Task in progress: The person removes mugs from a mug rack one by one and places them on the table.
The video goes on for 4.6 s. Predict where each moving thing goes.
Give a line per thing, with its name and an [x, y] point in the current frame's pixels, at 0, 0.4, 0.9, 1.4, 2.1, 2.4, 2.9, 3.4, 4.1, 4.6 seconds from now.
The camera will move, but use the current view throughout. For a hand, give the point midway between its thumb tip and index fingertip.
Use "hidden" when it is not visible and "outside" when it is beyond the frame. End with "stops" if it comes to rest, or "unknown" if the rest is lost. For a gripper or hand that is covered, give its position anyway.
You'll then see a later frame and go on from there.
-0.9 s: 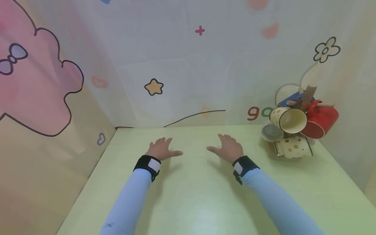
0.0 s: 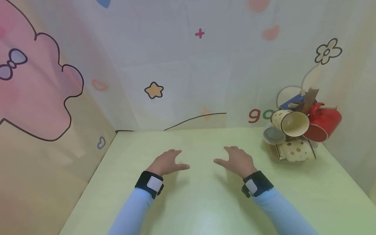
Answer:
red mug: [323, 123] [323, 123] [323, 123] [323, 123] [323, 123] [323, 123] [323, 123] [323, 124] [322, 125] [338, 122]
left hand: [188, 156] [195, 160] [198, 162] [199, 164] stops
right hand: [221, 152] [230, 151] [249, 141] [260, 138] [276, 139] [291, 139] [320, 135] [325, 125] [320, 120] [337, 118]

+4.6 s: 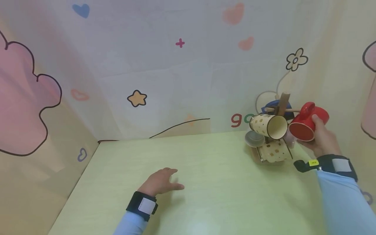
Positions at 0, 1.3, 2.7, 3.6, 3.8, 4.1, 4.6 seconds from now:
red mug: [308, 123] [287, 114] [212, 158] [201, 163] [198, 163] [180, 157] [145, 151]
left hand: [183, 175] [183, 173] [194, 161] [196, 167] [192, 164] [177, 159] [148, 153]
right hand: [307, 119] [284, 112] [214, 154] [204, 159] [205, 158] [210, 162] [217, 177]

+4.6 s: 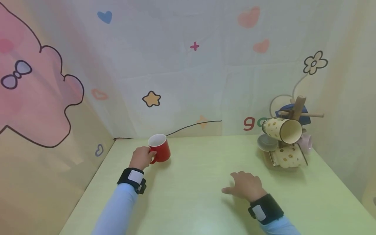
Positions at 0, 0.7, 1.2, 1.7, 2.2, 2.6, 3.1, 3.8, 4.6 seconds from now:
red mug: [159, 148] [126, 153] [127, 156] stops
left hand: [160, 152] [127, 157] [125, 162] [125, 162] [125, 159] [143, 146] [172, 154] [184, 168] [186, 168]
right hand: [227, 179] [228, 182] [229, 182] [228, 183] [228, 182] [229, 180] [238, 170] [264, 139] [276, 119]

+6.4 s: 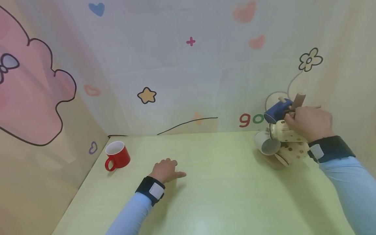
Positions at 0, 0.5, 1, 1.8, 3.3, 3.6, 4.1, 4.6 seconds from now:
cream spotted footed mug: [287, 132] [281, 130] [277, 129] [282, 129] [298, 127] [302, 126] stops
right hand: [289, 120] [287, 122] [286, 121] [289, 122] [299, 110] [300, 109] [319, 113] unknown

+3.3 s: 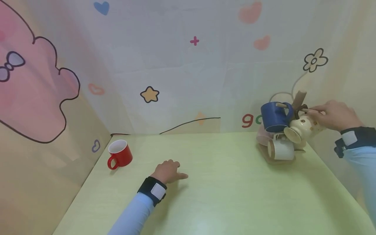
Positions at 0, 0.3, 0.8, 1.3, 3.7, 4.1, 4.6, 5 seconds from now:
cream spotted footed mug: [302, 129] [306, 127] [306, 127] [306, 127] [316, 124] [289, 134] [263, 146] [244, 157]
left hand: [186, 169] [186, 169] [188, 169] [187, 169] [189, 169] [190, 169] [191, 169] [194, 169]
right hand: [303, 111] [304, 110] [324, 114] unknown

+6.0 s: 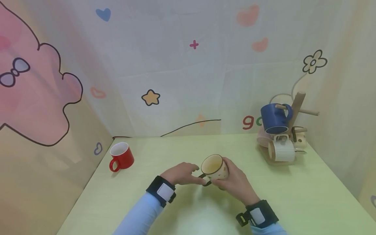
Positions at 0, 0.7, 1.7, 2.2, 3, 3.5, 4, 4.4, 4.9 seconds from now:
cream spotted footed mug: [215, 169] [211, 168] [205, 165] [191, 158] [155, 150] [142, 151] [138, 153] stops
left hand: [204, 172] [206, 177] [199, 167] [187, 162] [158, 153] [146, 154] [142, 156] [142, 156] [142, 164]
right hand: [217, 165] [214, 165] [219, 166] [223, 177] stops

